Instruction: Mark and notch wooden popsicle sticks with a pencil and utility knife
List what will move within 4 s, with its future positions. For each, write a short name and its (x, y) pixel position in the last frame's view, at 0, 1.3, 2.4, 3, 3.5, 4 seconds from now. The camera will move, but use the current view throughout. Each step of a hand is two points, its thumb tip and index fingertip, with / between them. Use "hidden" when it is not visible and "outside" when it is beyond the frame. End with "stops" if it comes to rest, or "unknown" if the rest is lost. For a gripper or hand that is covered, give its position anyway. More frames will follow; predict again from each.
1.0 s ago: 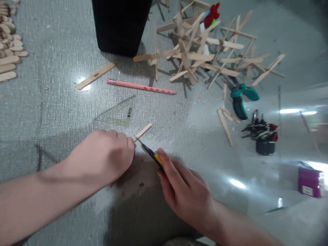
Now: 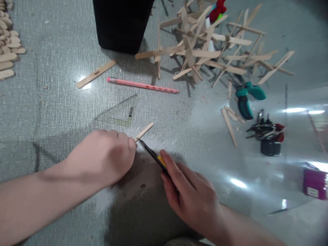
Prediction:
yellow and black utility knife: (161, 162) (159, 161) (156, 157) (157, 160) (156, 158) (157, 156)
left hand: (115, 147)/(118, 156) (116, 144)/(116, 156) (120, 148)/(115, 160) (119, 147)/(117, 159) (121, 144)/(116, 159) (122, 143)/(115, 156)
right hand: (165, 173)/(161, 148) (163, 174)/(161, 150) (181, 183)/(158, 150) (164, 175)/(157, 152) (162, 172)/(157, 150) (162, 170)/(157, 146)

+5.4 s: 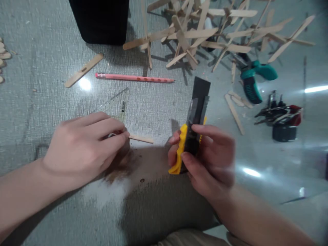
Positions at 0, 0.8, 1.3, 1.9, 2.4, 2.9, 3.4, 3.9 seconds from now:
yellow and black utility knife: (192, 130) (158, 164) (157, 163) (155, 164) (153, 160) (148, 151) (150, 156) (150, 154)
wooden popsicle stick: (130, 136) (131, 132) (130, 131) (130, 131) (129, 130) stops
left hand: (118, 139)/(121, 142) (120, 137)/(120, 144) (121, 139)/(122, 141) (122, 139)/(122, 143) (121, 135)/(122, 145) (111, 134)/(111, 142) stops
right hand: (184, 154)/(193, 131) (163, 175)/(152, 146) (161, 175)/(148, 146) (161, 176)/(148, 148) (159, 174)/(145, 146) (161, 172)/(145, 141) (162, 172)/(144, 144) (159, 169)/(139, 140)

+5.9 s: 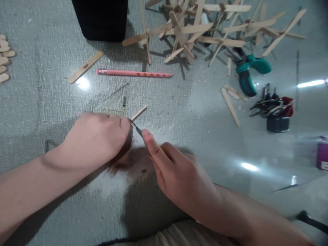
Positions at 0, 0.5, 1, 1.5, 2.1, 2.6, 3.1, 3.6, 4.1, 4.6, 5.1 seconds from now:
yellow and black utility knife: (151, 145) (149, 142) (150, 144) (151, 145) (147, 138) (186, 98) (190, 96) (187, 98) (186, 98) (203, 97) (158, 150)
wooden popsicle stick: (131, 120) (132, 120) (131, 120) (131, 120) (130, 119) (142, 132) (146, 144) (144, 137) (138, 132) (134, 128) (132, 129)
left hand: (114, 130)/(113, 138) (114, 132)/(113, 138) (114, 130)/(111, 139) (115, 131)/(115, 138) (116, 129)/(111, 140) (137, 145)/(120, 154) (140, 149)/(120, 164) (138, 142)/(123, 152) (129, 140)/(122, 147) (129, 141)/(130, 135) (119, 138)/(121, 149)
right hand: (158, 156)/(144, 134) (155, 152)/(139, 130) (157, 153)/(141, 131) (158, 155)/(143, 132) (157, 150)/(138, 126) (168, 115)/(175, 87) (164, 119)/(171, 95) (162, 118)/(172, 97) (158, 123)/(172, 101) (179, 123)/(180, 112) (163, 161)/(152, 137)

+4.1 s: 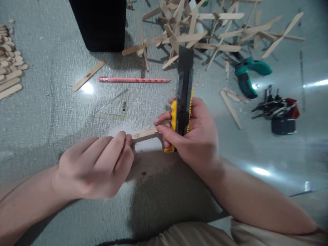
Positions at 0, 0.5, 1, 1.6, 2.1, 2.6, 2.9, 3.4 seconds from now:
yellow and black utility knife: (182, 103) (197, 102) (156, 152) (159, 158) (156, 158) (156, 154) (153, 149) (152, 147)
wooden popsicle stick: (137, 135) (133, 132) (132, 132) (132, 132) (131, 132) (132, 132) (131, 132) (134, 129)
left hand: (128, 143)/(121, 149) (129, 144)/(130, 138) (119, 141)/(121, 152) (122, 141)/(125, 142) (123, 143)/(125, 143) (123, 142)/(122, 154) (120, 144)/(119, 155) (121, 138)/(117, 144)
right hand: (156, 126)/(169, 105) (176, 126)/(176, 116) (163, 164)/(151, 139) (164, 166)/(151, 139) (163, 170)/(151, 142) (162, 163)/(156, 147) (164, 163)/(156, 152) (156, 158)/(157, 158)

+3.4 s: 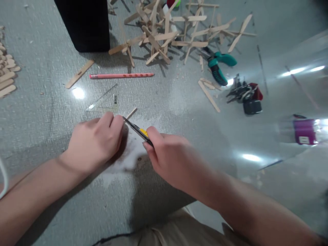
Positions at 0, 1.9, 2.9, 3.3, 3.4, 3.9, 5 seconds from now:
yellow and black utility knife: (145, 135) (135, 127) (150, 110) (156, 107) (161, 108) (163, 113) (151, 146)
wooden popsicle stick: (126, 120) (124, 117) (135, 136) (139, 136) (137, 136) (138, 130) (132, 125)
left hand: (115, 129)/(112, 136) (109, 130)/(109, 133) (135, 147)/(123, 156) (135, 142)/(133, 123) (134, 141)/(137, 115) (127, 131)/(127, 134) (121, 129)/(122, 136)
right hand: (149, 144)/(150, 145) (156, 143)/(143, 137) (136, 126)/(141, 118) (137, 126)/(145, 114) (141, 124)/(148, 115) (148, 129)/(153, 123) (154, 155)/(147, 137)

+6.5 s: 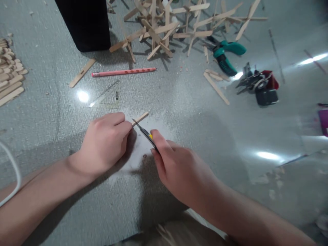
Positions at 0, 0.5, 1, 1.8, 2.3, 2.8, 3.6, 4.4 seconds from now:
yellow and black utility knife: (152, 141) (152, 143) (154, 143) (154, 144) (206, 142) (174, 104) (176, 104) (180, 102)
wooden popsicle stick: (135, 122) (135, 123) (136, 124) (137, 125) (137, 125) (148, 128) (144, 131) (148, 128)
left hand: (125, 126)/(123, 139) (125, 128)/(123, 140) (125, 126)/(124, 140) (126, 127)/(123, 140) (125, 128)/(123, 139) (138, 134)/(138, 134) (139, 137)/(138, 138) (136, 137)/(143, 139)
right hand: (160, 150)/(152, 132) (158, 154)/(153, 137) (161, 152)/(153, 137) (154, 152)/(154, 138) (177, 151)/(182, 131) (154, 122)/(164, 107) (151, 124)/(161, 109) (151, 122)/(165, 109)

